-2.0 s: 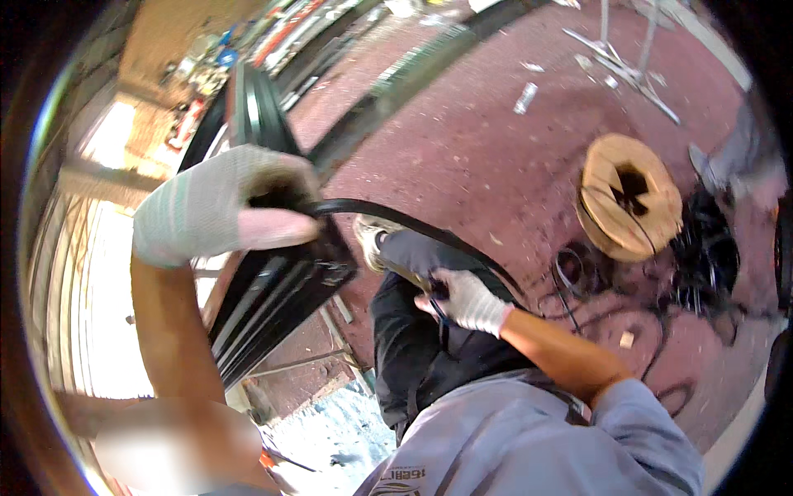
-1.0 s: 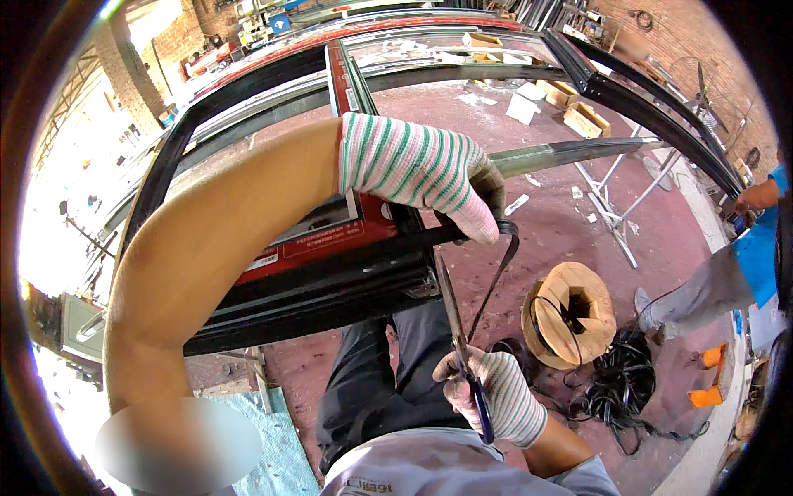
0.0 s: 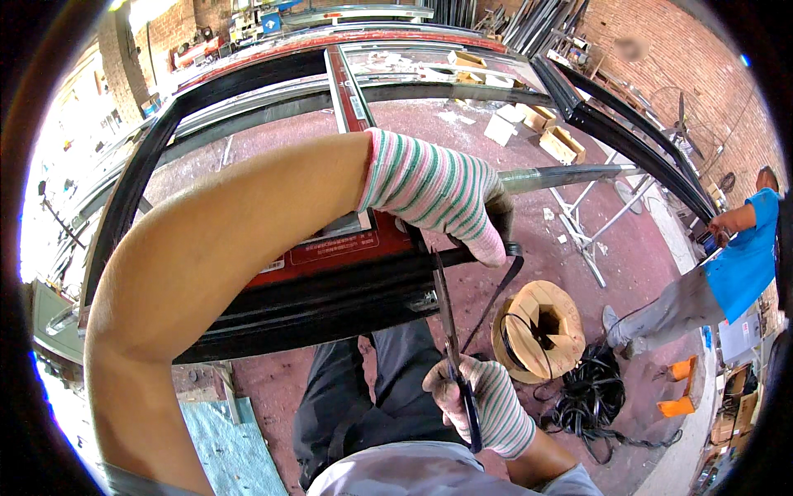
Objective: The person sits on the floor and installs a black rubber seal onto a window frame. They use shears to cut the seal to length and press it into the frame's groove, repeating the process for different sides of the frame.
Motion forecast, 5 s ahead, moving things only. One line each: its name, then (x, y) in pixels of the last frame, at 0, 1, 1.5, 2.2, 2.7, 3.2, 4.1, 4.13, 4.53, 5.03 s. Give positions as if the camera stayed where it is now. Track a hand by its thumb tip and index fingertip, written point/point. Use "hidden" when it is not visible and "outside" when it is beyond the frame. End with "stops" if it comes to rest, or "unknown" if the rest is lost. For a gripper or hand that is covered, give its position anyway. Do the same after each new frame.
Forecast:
black rubber seal strip: (511, 252) (530, 250) (527, 221) (494, 366) (191, 361) (189, 349) (304, 383) (305, 384) (314, 381) (313, 380)
metal shears with dark handles: (455, 357) (449, 358) (559, 365) (548, 361) (493, 376) (484, 382) (463, 406) (463, 407) (452, 420) (453, 421)
left hand: (511, 272)/(492, 255) (502, 265)/(488, 250) (558, 149)/(542, 164) (478, 379)/(476, 359) (349, 403)/(348, 394) (262, 372)/(257, 354) (390, 390)/(390, 377) (391, 389)/(391, 377) (392, 383)/(394, 373) (390, 380)/(390, 373)
right hand: (431, 380)/(434, 383) (434, 381)/(435, 395) (528, 363)/(527, 377) (525, 362)/(524, 363) (464, 398)/(464, 394) (452, 408)/(453, 397) (439, 424)/(442, 408) (439, 425)/(441, 409) (435, 447)/(435, 437) (446, 443)/(443, 439)

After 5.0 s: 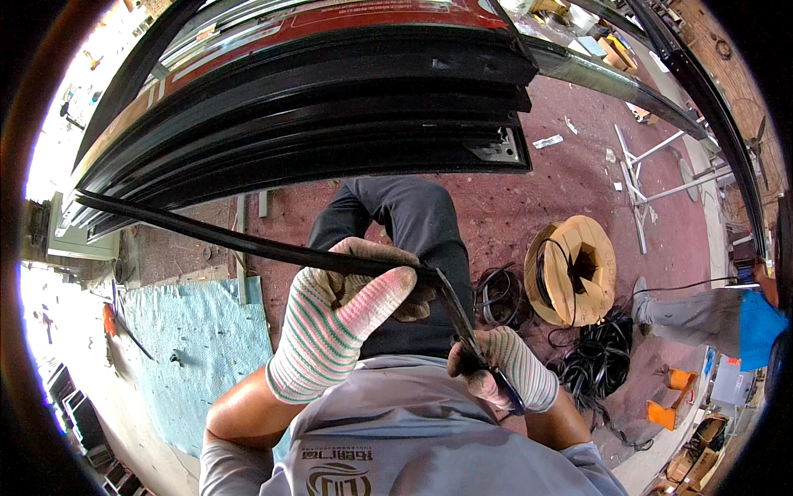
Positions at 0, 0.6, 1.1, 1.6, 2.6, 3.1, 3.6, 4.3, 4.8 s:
black rubber seal strip: (254, 246) (257, 239) (255, 233) (249, 231) (245, 226) (234, 223) (236, 217) (191, 225) (205, 223)
metal shears with dark handles: (471, 343) (470, 342) (466, 341) (462, 342) (460, 343) (459, 343) (453, 340) (402, 232) hidden
left hand: (403, 271)/(405, 261) (401, 270)/(406, 259) (401, 269)/(405, 258) (399, 269)/(402, 261) (398, 268)/(402, 260) (399, 267)/(403, 260) (397, 268)/(398, 262) (395, 276)/(394, 266) (391, 277)/(384, 265)
right hand: (456, 372)/(453, 365) (457, 378)/(454, 371) (453, 375)/(451, 367) (451, 376)/(445, 370) (450, 376)/(444, 366) (434, 383)/(444, 375) (432, 387)/(434, 371) (376, 244)/(404, 232) (346, 203)/(349, 188)

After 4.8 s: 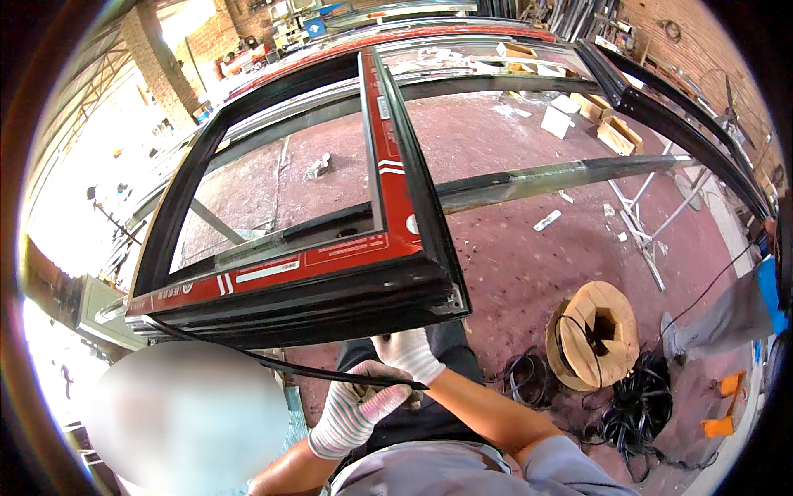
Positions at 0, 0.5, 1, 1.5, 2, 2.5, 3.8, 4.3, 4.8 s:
black rubber seal strip: (283, 366) (241, 367) (208, 324) (214, 341) (209, 310) (187, 317) (420, 260) (404, 261) (378, 267)
left hand: (402, 387)/(398, 379) (432, 469)/(442, 437) (294, 389)/(287, 367) (416, 380)/(403, 359) (390, 294)/(394, 272) (387, 278)/(386, 245) (392, 263)/(378, 188) (379, 268)/(353, 238) (354, 273)/(335, 239)
right hand: (370, 328)/(372, 315) (392, 386)/(394, 372) (401, 384)/(404, 377) stops

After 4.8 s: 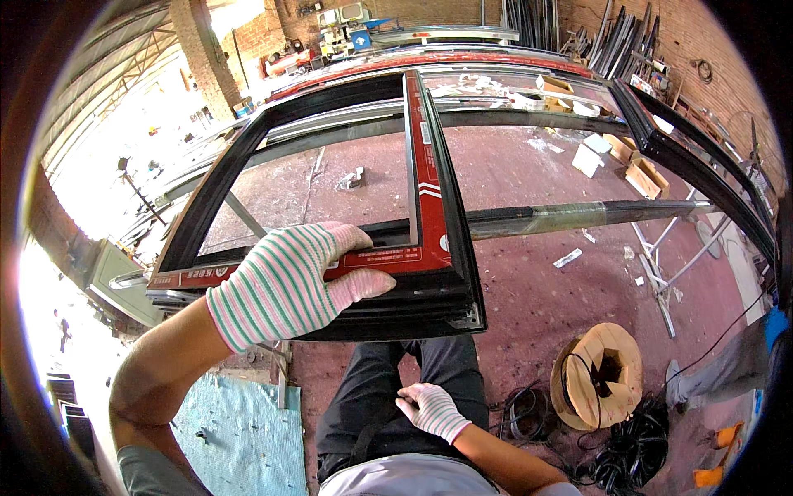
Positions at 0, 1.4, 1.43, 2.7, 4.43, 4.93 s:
black rubber seal strip: (396, 280) (327, 287) (324, 288) (283, 289) hidden hidden
left hand: (374, 283)/(360, 250) (304, 291)/(301, 255) (304, 290)/(300, 255) (258, 290)/(261, 256) (189, 281)/(194, 263) unknown

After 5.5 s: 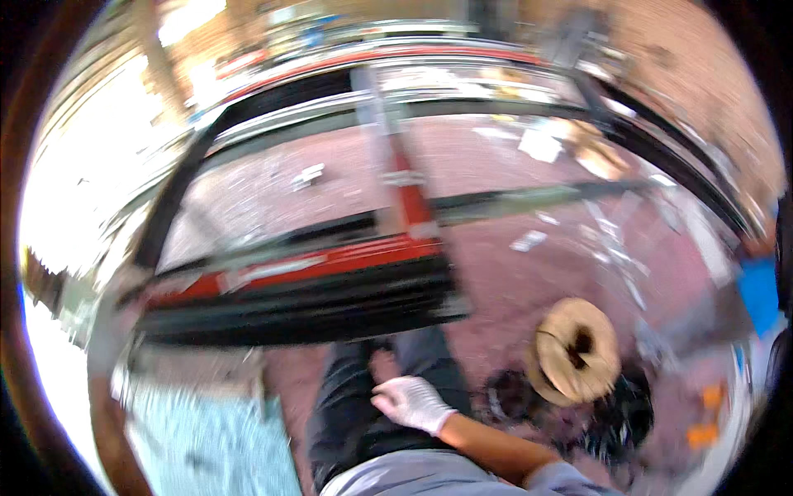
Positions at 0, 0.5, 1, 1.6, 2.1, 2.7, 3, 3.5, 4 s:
left hand: (144, 298)/(146, 278) (145, 308)/(143, 274) (257, 285)/(255, 245) (383, 266)/(352, 241) (383, 426)/(387, 407) (513, 472)/(526, 453) (468, 459)/(466, 443) (282, 400)/(280, 399) (292, 389)/(290, 390)
right hand: (379, 399)/(382, 393) (386, 397)/(390, 390) (384, 395)/(388, 388) (386, 396)/(389, 389) (372, 402)/(379, 396) (365, 390)/(376, 387) (365, 391)/(374, 387) (330, 447)/(318, 435) (234, 331)/(230, 251)

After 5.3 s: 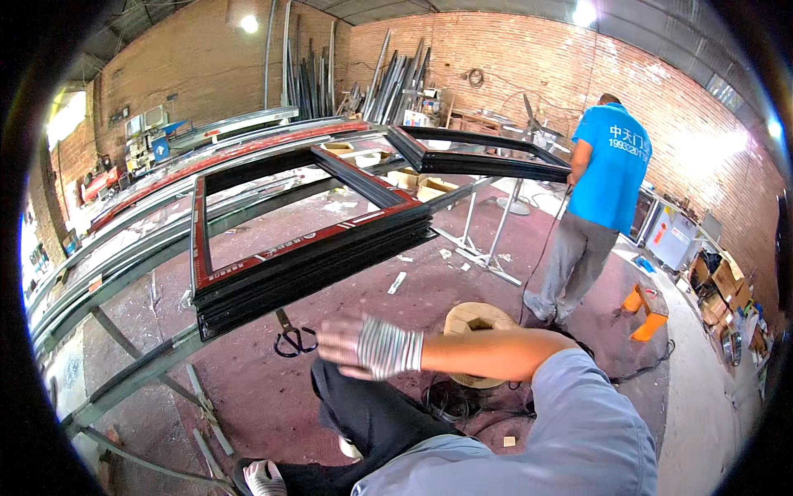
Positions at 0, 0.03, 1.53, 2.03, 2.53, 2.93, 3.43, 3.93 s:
black window frame with red tape: (297, 229) (297, 229) (297, 229) (297, 229) (286, 220) (290, 209) (323, 195) (274, 159)
left hand: (271, 464)/(268, 465) (270, 466)/(267, 466) (272, 479)/(271, 472) outside outside (178, 495)/outside outside outside
right hand: (342, 365)/(322, 340) (344, 383)/(321, 363) (382, 399)/(375, 396) (217, 326)/(213, 314) (201, 280)/(230, 245) (221, 268)/(254, 237) (284, 257)/(317, 238) (171, 290)/(178, 282)

